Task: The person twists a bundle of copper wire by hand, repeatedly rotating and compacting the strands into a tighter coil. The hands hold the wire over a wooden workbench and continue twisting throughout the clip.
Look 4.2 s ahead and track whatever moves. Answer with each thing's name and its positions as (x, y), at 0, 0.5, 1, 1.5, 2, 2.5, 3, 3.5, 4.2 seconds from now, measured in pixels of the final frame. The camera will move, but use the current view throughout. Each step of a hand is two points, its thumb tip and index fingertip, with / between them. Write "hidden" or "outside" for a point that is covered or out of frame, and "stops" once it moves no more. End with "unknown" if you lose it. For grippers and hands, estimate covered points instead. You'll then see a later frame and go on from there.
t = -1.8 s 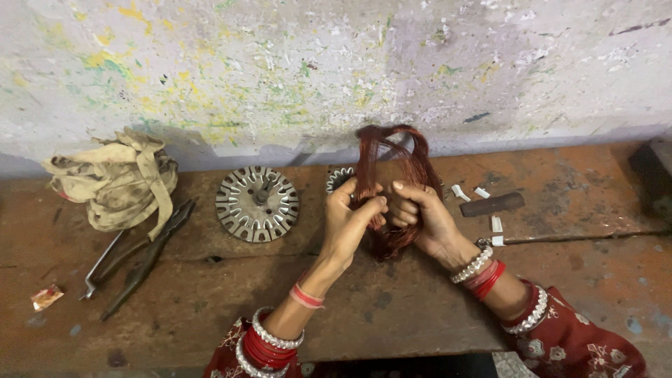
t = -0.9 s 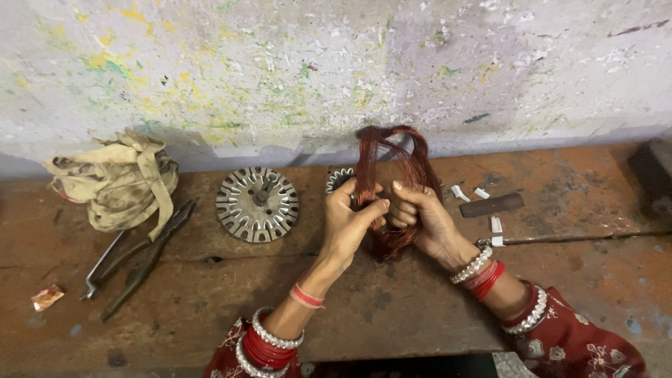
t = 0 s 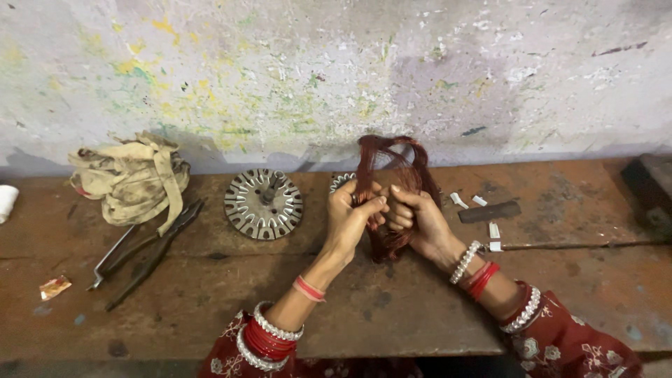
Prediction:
left hand: (382, 199)/(380, 190) (383, 202)/(380, 193) (367, 189)/(376, 190) (369, 185)/(376, 187) (365, 194)/(373, 194) (377, 190)/(376, 192) (374, 190)/(376, 183) (374, 195)/(376, 187) (382, 209)/(380, 192)
right hand: (397, 188)/(389, 199) (392, 188)/(394, 204) (397, 184)/(393, 196) (401, 180)/(397, 197) (398, 185)/(397, 200) (395, 187)/(400, 202) (389, 191)/(386, 199) (380, 187)/(383, 201) (406, 175)/(401, 185)

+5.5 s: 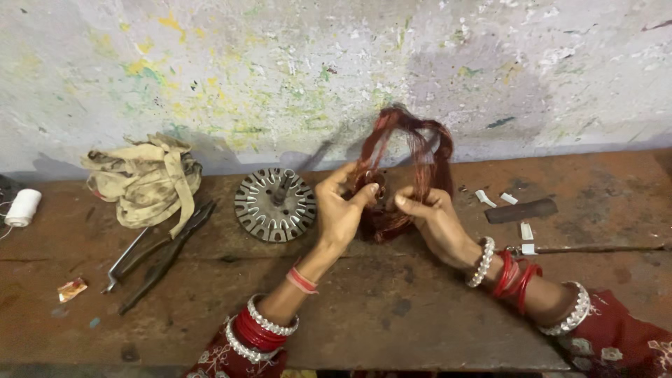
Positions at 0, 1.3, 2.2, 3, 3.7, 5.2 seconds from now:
left hand: (374, 187)/(368, 162) (393, 206)/(392, 190) (392, 201)/(390, 187) (393, 202)/(390, 187) (390, 202)/(389, 185) (388, 197)/(387, 193)
right hand: (398, 199)/(393, 199) (399, 194)/(395, 197) (400, 193)/(395, 196) (401, 194)/(397, 196) (408, 187)/(406, 194) (418, 177)/(413, 202)

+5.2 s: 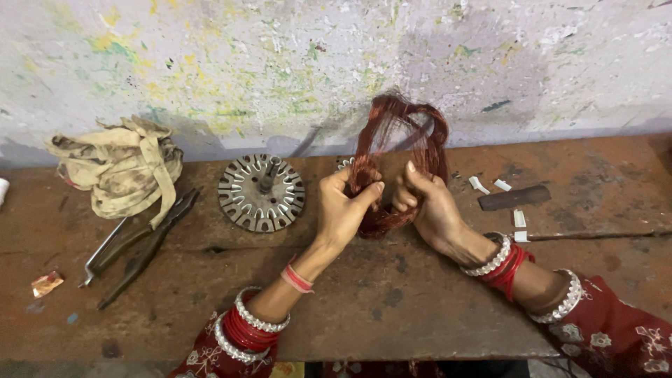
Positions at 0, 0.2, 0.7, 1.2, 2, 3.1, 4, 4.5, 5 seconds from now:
right hand: (412, 164)/(407, 189) (401, 170)/(402, 189) (392, 181)/(388, 186) (397, 178)/(394, 181) (398, 179)/(393, 183) (391, 183)/(392, 188) (402, 177)/(407, 195) (394, 185)/(387, 183) (393, 185)/(389, 186)

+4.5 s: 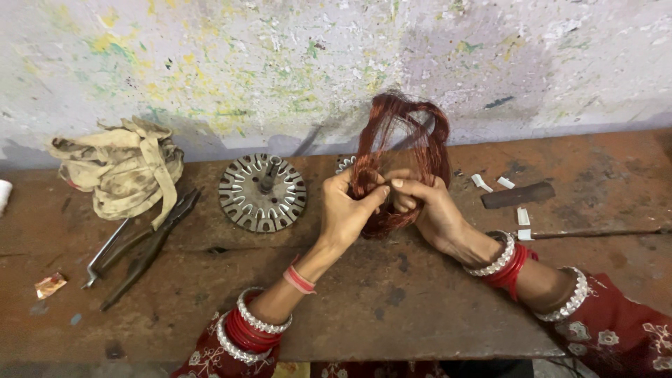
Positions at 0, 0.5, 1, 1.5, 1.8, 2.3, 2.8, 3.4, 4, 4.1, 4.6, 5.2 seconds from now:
left hand: (385, 189)/(381, 184) (385, 189)/(380, 183) (384, 188)/(380, 186) (384, 191)/(381, 186) (385, 191)/(384, 186) (384, 193)/(384, 189) (374, 178)/(379, 180) (379, 186)/(378, 183) (383, 190)/(381, 186) (382, 190)/(380, 186) (382, 195)/(380, 190) (387, 190)/(383, 187)
right hand: (397, 182)/(390, 180) (396, 182)/(392, 183) (405, 173)/(405, 184) (406, 167)/(403, 185) (393, 183)/(388, 183) (392, 186)/(386, 183) (400, 179)/(395, 181) (396, 182)/(391, 179) (396, 180)/(390, 180) stops

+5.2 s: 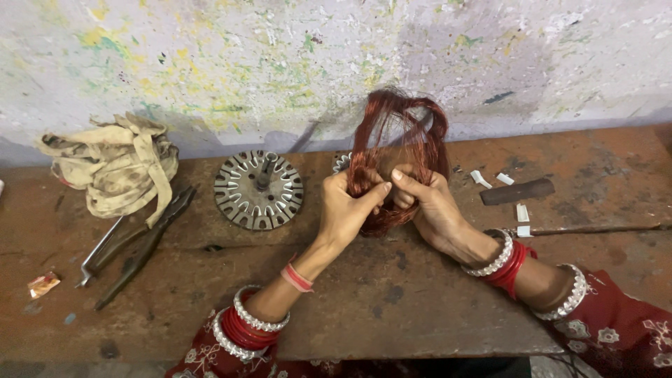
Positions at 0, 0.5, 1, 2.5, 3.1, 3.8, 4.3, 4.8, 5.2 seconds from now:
left hand: (386, 187)/(382, 185) (384, 186)/(383, 186) (384, 185)/(383, 186) (382, 187)/(381, 184) (383, 190)/(382, 187) (384, 187)/(381, 187) (378, 184)/(379, 183) (374, 179)/(375, 178) (378, 184)/(378, 184)
right hand: (398, 174)/(392, 174) (400, 171)/(395, 176) (402, 170)/(396, 177) (402, 169)/(393, 179) (394, 175)/(391, 181) (403, 180)/(390, 181) (405, 175)/(400, 177) (409, 174)/(402, 174) (400, 172)/(399, 186)

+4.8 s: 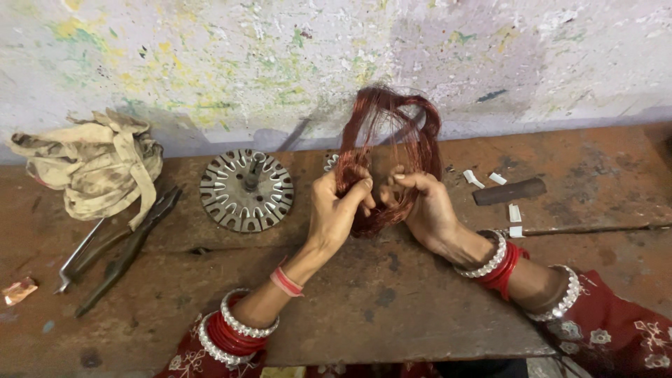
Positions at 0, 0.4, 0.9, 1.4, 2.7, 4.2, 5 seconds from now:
left hand: (367, 180)/(368, 180) (372, 185)/(372, 185) stops
right hand: (402, 175)/(395, 175) (393, 173)/(392, 187) (382, 182)/(379, 182) (386, 181)/(379, 180) (389, 177)/(386, 180) stops

